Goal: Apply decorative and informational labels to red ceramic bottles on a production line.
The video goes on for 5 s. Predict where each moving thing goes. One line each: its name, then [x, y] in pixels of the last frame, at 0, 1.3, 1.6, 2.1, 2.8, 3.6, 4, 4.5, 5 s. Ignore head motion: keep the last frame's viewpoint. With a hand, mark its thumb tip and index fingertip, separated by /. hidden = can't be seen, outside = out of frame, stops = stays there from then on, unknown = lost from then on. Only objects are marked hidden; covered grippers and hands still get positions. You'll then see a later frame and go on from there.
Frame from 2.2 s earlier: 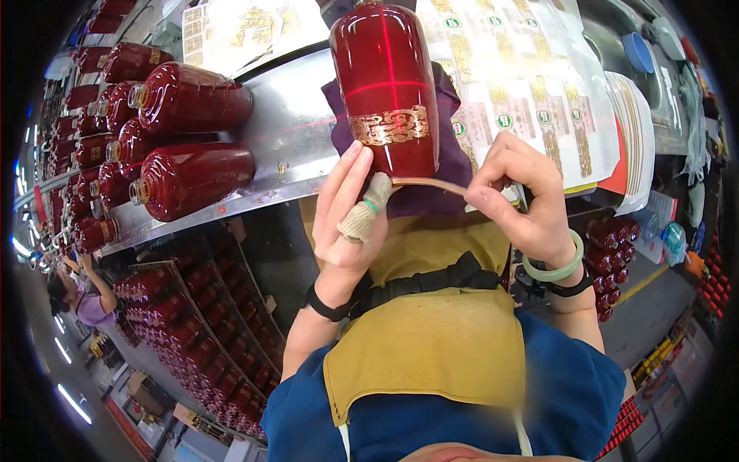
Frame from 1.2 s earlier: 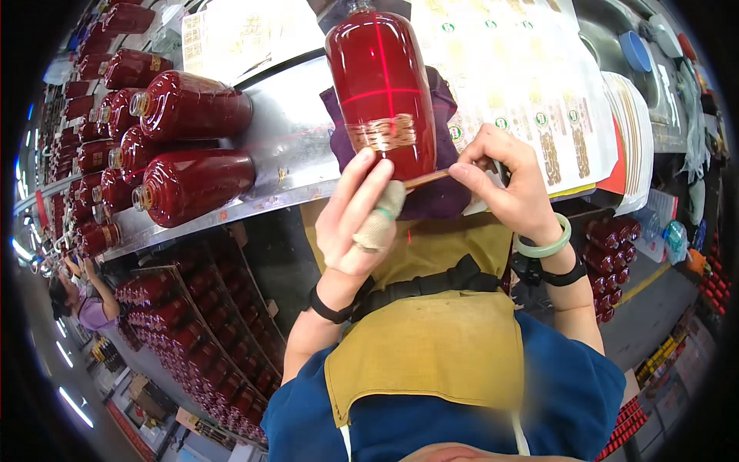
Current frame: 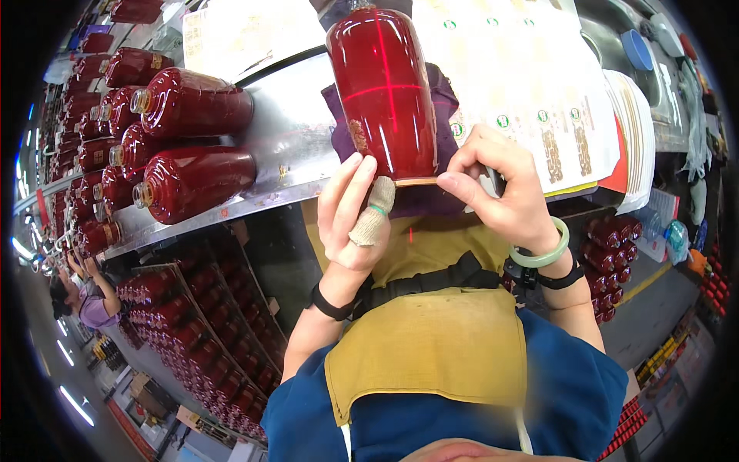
thin gold strip: [413, 181] [414, 178] [417, 177] [407, 181] [412, 179] [390, 177] stops
dark green scraper card: [495, 181] [479, 176] [497, 153] [466, 169] [467, 165] [480, 167] [441, 196] [440, 194] [443, 200]
left hand: [377, 180]/[373, 167] [386, 180]/[384, 164] [386, 175]/[386, 167] [382, 175]/[378, 163] [385, 177]/[381, 165] [404, 180]/[409, 156] [387, 171]/[357, 123] [374, 169]/[353, 125] [399, 169]/[422, 137]
right hand: [441, 180]/[458, 178] [428, 175]/[444, 172] [451, 149]/[464, 146] [412, 177]/[439, 154] [416, 170]/[439, 153] [486, 148]/[481, 128] [439, 170]/[443, 160] stops

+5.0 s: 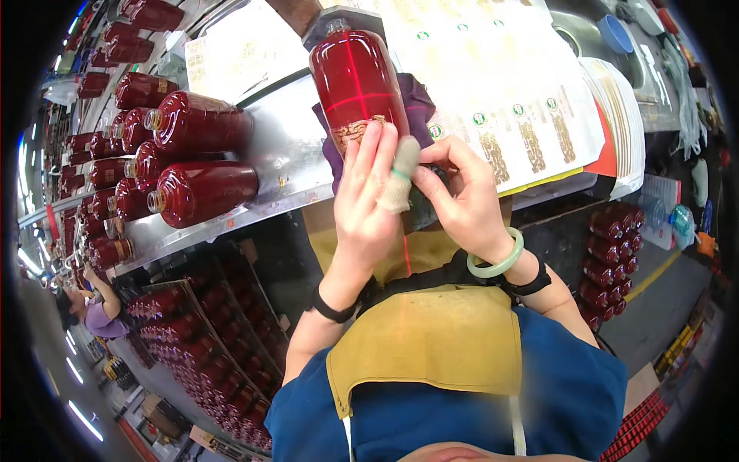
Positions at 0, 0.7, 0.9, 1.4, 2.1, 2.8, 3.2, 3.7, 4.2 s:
red ceramic bottle: [358, 102] [361, 106] [360, 104] [367, 105] [371, 107] stops
thin gold strip: [381, 180] [385, 179] [381, 178] [398, 177] [387, 183] stops
dark green scraper card: [425, 196] [440, 179] [424, 189] [457, 146] [457, 127] [450, 133] [458, 125] [416, 76] [425, 81]
left hand: [385, 173]/[398, 140] [371, 172]/[337, 131] [376, 174]/[339, 130] [383, 167]/[347, 114] [292, 94]/[280, 82] [286, 84]/[291, 60] [325, 102]/[314, 60] [321, 99]/[294, 74] [363, 100]/[348, 78]
right hand: [415, 173]/[417, 161] [438, 155]/[442, 148] [419, 166]/[425, 159] [469, 121]/[461, 112] [467, 103]/[459, 103] [455, 113]/[447, 113] [464, 103]/[455, 100] [364, 94]/[384, 59] [372, 102]/[383, 43]

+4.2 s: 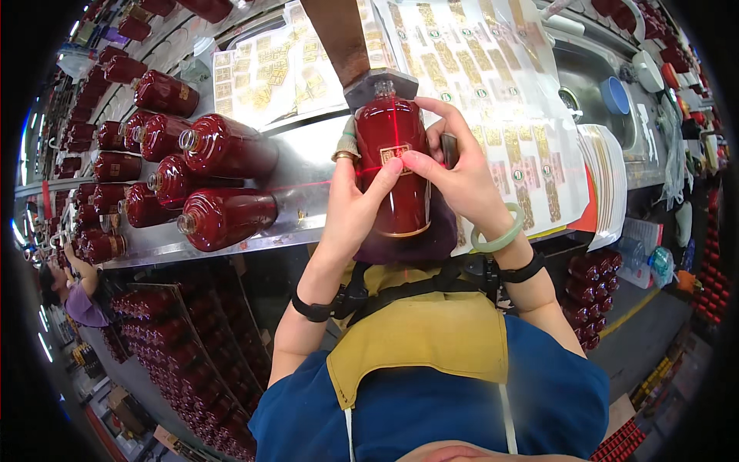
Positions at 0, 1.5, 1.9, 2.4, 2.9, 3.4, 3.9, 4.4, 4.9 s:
dark green scraper card: [449, 149] [452, 139] [448, 140] [450, 140] [450, 141] [450, 142] [450, 142] [450, 142] [442, 163]
left hand: [395, 159]/[378, 131] [359, 136]/[366, 116] [383, 144]/[368, 114] [385, 148]/[370, 116] [375, 144]/[369, 116] [385, 151]/[366, 116] [383, 149]/[366, 115] stops
right hand: [402, 162]/[417, 106] [414, 136]/[419, 105] [400, 146]/[417, 104] [402, 145]/[417, 105] [406, 142]/[418, 106] [401, 149]/[417, 106] [401, 150]/[417, 107] [401, 152]/[417, 107] [433, 137]/[433, 108]

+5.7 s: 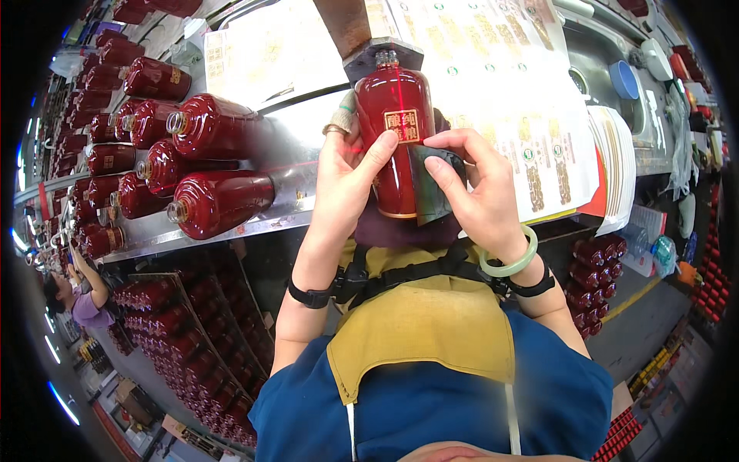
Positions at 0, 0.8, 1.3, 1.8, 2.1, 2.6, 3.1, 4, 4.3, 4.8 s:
red ceramic bottle: [396, 140] [398, 141] [400, 142] [401, 138] [399, 141] [397, 144] [397, 144] [389, 140] [416, 177] [95, 283]
thin gold strip: [401, 216] [400, 216] [410, 215] [413, 214] [410, 216] [408, 216] [408, 216] [402, 216] [431, 249] hidden
dark green scraper card: [433, 182] [433, 183] [453, 107] [453, 94] [409, 72] hidden hidden [480, 129] [507, 133] [496, 126]
left hand: [395, 134]/[369, 91] [392, 130]/[370, 91] [391, 130]/[362, 89] [403, 131]/[368, 91] [399, 134]/[364, 95] [275, 139]/[310, 105] [287, 135]/[325, 107] [334, 110]/[362, 109] [439, 161]/[422, 126] [101, 250]/[91, 264]
right hand: [432, 163]/[432, 146] [430, 163]/[432, 146] [428, 105]/[428, 99] [438, 96]/[434, 80] [432, 85]/[400, 55] [400, 86]/[393, 76] [402, 130]/[386, 113] [489, 140]/[500, 125] [520, 133]/[527, 119] [505, 123]/[507, 103]

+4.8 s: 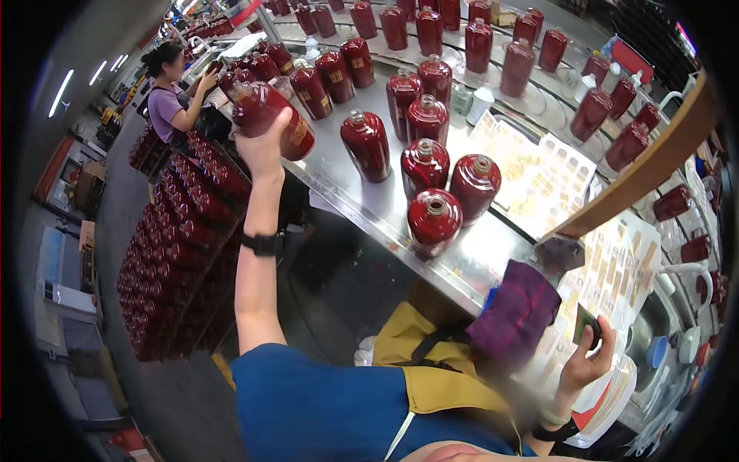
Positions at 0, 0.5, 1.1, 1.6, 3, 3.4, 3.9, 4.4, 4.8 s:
red ceramic bottle: [271, 119] [289, 104] [289, 108] [292, 108] [291, 104] [283, 128] [287, 127] [307, 146] [332, 107]
thin gold strip: hidden hidden hidden hidden hidden [312, 140] [320, 143] [335, 171] hidden
dark green scraper card: [587, 327] [563, 329] [553, 329] [550, 323] [535, 319] [529, 316] stops
left hand: [293, 112]/[265, 102] [308, 102]/[276, 101] [309, 103]/[277, 99] [312, 133]/[279, 130] [318, 114]/[294, 111] [297, 130]/[289, 120] [296, 135]/[301, 118] [337, 165]/[320, 148] [359, 129]/[335, 115]
right hand: [591, 328]/[601, 319] [566, 329]/[575, 323] [554, 331]/[562, 324] [553, 323]/[561, 316] [535, 321]/[543, 314] [531, 317]/[538, 309] [530, 322]/[537, 314] [526, 322]/[534, 313] [522, 319]/[531, 310]

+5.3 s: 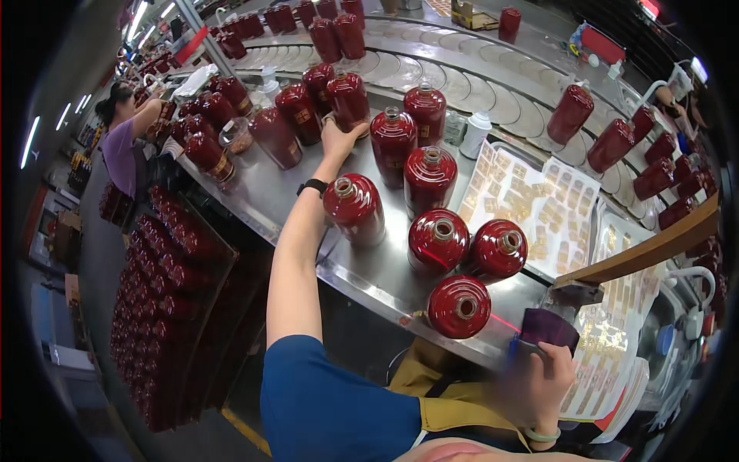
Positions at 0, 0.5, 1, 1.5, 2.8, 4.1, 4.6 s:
red ceramic bottle: [349, 103] [367, 92] stops
red ceramic bottle: [356, 209] [356, 209] [338, 227] [558, 363] [561, 341] stops
dark green scraper card: [535, 352] [533, 357] [549, 378] hidden [576, 376] [597, 325] [599, 332]
left hand: [365, 126]/[338, 114] [305, 189]/[336, 147] [349, 231]/[313, 195] [556, 349]/[561, 324] [555, 280]/[577, 266] [563, 353]/[555, 303] [567, 340]/[556, 298]
right hand: [535, 356]/[542, 348] [534, 356]/[540, 349] [555, 377]/[555, 369] [570, 376]/[590, 332] [546, 393]/[585, 336] [579, 318]/[584, 305] [587, 322]/[589, 306]

